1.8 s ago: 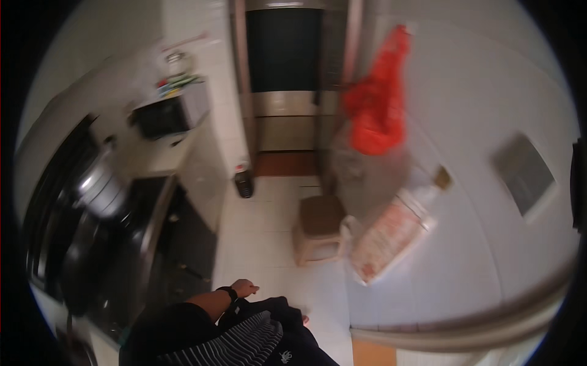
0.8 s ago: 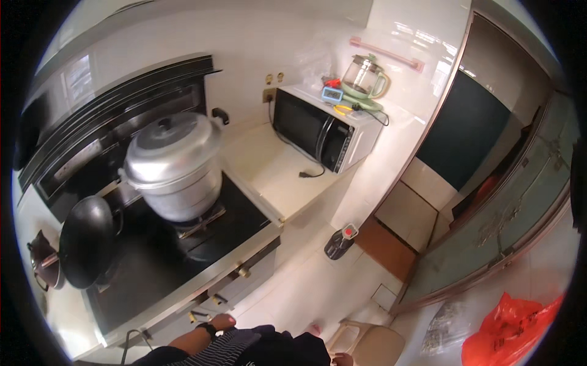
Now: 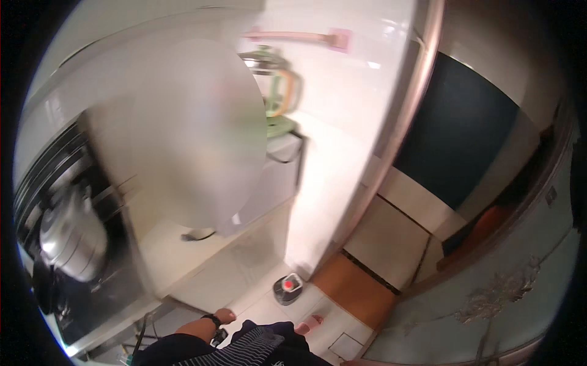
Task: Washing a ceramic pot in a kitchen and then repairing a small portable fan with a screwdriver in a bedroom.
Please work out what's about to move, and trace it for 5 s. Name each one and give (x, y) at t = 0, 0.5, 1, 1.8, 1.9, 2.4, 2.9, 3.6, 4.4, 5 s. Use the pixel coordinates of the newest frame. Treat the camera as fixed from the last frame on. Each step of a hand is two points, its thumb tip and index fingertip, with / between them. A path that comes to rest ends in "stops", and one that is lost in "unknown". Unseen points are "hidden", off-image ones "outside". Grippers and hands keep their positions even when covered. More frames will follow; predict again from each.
left hand: (233, 318)/(231, 320) (330, 271)/(324, 273) (346, 253)/(345, 257) (352, 175)/(351, 176) (341, 180)/(340, 181) (321, 182)/(318, 183) (285, 127)/(283, 127) (302, 117)/(301, 118) (319, 100)/(318, 102) (337, 87)/(336, 89)
right hand: (351, 360)/(351, 359) (391, 342)/(386, 345) (414, 252)/(413, 255) (404, 207)/(403, 209) (395, 192)/(395, 193) (348, 154)/(347, 155) (353, 155)/(354, 157) (346, 130)/(346, 131) (362, 116)/(361, 116) (366, 96)/(366, 98)

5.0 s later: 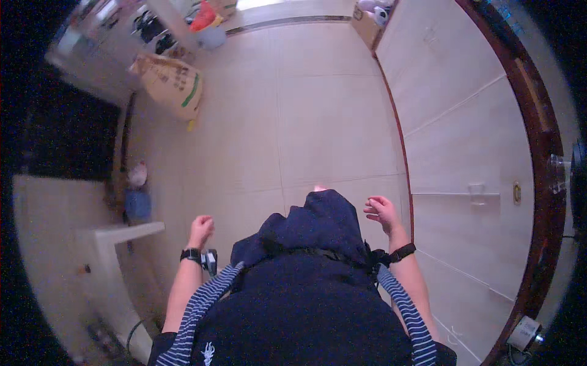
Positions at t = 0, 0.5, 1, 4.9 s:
left hand: (212, 224)/(213, 221) (252, 118)/(255, 120) (258, 26)/(258, 28) outside
right hand: (370, 201)/(368, 200) (327, 119)/(330, 123) (348, 58)/(351, 61) outside

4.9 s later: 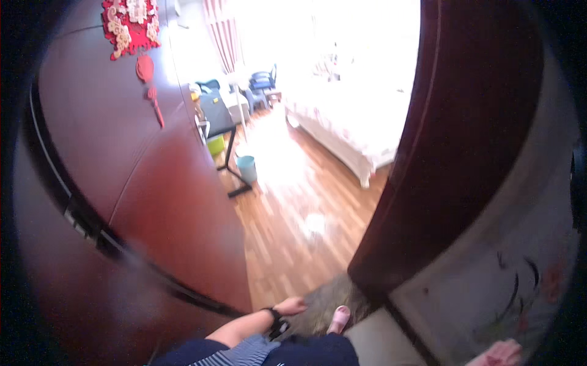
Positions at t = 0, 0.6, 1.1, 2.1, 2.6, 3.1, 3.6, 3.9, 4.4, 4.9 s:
dark red wooden door: (151, 183) (151, 183) (151, 183) (151, 199) (172, 192) hidden hidden hidden hidden (266, 143)
left hand: (305, 307)/(304, 306) (234, 260)/(234, 259) (255, 170)/(255, 169) (196, 139)/(189, 138) (196, 157)/(186, 148) (226, 153)/(225, 158) (249, 160)/(249, 162) (250, 137)/(250, 140) (273, 110)/(272, 113) (283, 120)/(283, 123)
right hand: (492, 356)/(498, 349) (399, 123)/(394, 122) (449, 97)/(458, 99) (297, 136)/(294, 134) (295, 150)/(292, 153) (287, 125)/(290, 130) (292, 114)/(291, 118) (290, 110)/(290, 113) (292, 110)/(292, 111) (299, 112)/(295, 115)

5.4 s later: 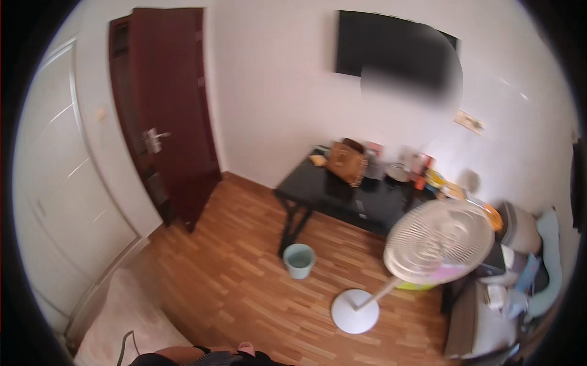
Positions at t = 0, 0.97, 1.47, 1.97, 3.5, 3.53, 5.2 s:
small white portable fan: (469, 181) (469, 181) (469, 181) (469, 181) (469, 181) (469, 181) (482, 182)
dark red wooden door: (174, 114) (174, 114) (173, 107) (461, 130) stops
left hand: (246, 353)/(244, 350) (169, 325)/(171, 327) (141, 254)/(143, 257) (155, 180)/(157, 180) (390, 324)/(389, 324) (394, 324)/(393, 325) (464, 292)/(457, 294)
right hand: outside/(325, 356) (207, 213)/(205, 209) (158, 150)/(163, 138) (194, 175)/(198, 173) outside outside (474, 190)/(478, 189)

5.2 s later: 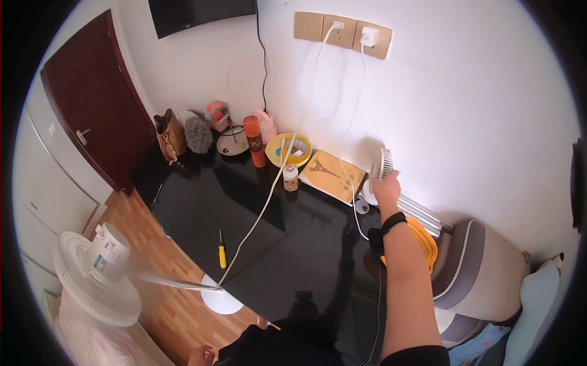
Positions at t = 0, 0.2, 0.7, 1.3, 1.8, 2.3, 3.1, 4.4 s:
small white portable fan: (380, 170) (383, 175) (342, 261) (286, 272) (292, 276) (291, 274) (318, 279) (335, 300)
yellow-handled screwdriver: (222, 251) (222, 251) (222, 251) (222, 251) (222, 251) (222, 251) (225, 249) (328, 310)
left hand: (215, 354)/(211, 348) (216, 328)/(214, 323) (255, 287)/(257, 253) (274, 284)/(277, 254) (268, 289)/(273, 284) (261, 281)/(252, 244) (228, 264)/(224, 243) (335, 280)/(345, 273)
right hand: (371, 179)/(389, 178) (395, 192)/(404, 186) (377, 278)/(380, 250) (328, 301)/(330, 272) (338, 305)/(323, 291) (336, 305)/(326, 282) (338, 296)/(345, 271) (323, 315)/(323, 303)

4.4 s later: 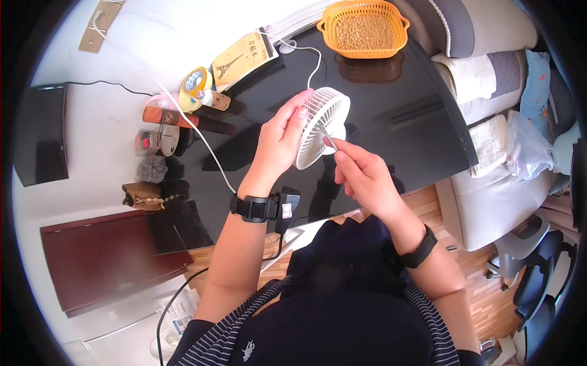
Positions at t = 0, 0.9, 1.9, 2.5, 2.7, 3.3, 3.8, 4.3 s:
yellow-handled screwdriver: (333, 145) (335, 137) (329, 136) (321, 133) (336, 141) (343, 111) stops
left hand: (303, 110)/(310, 94) (325, 139)/(317, 93) (316, 137)/(311, 92) (311, 138)/(306, 93) (314, 140)/(305, 92) (303, 127)/(288, 86) (308, 134)/(293, 88) (311, 144)/(302, 94)
right hand: (338, 156)/(327, 145) (345, 152)/(338, 137) (338, 151)/(331, 141) (337, 159)/(333, 136) (346, 153)/(343, 140) (352, 127)/(348, 107) (355, 137)/(353, 108) (358, 135)/(358, 107)

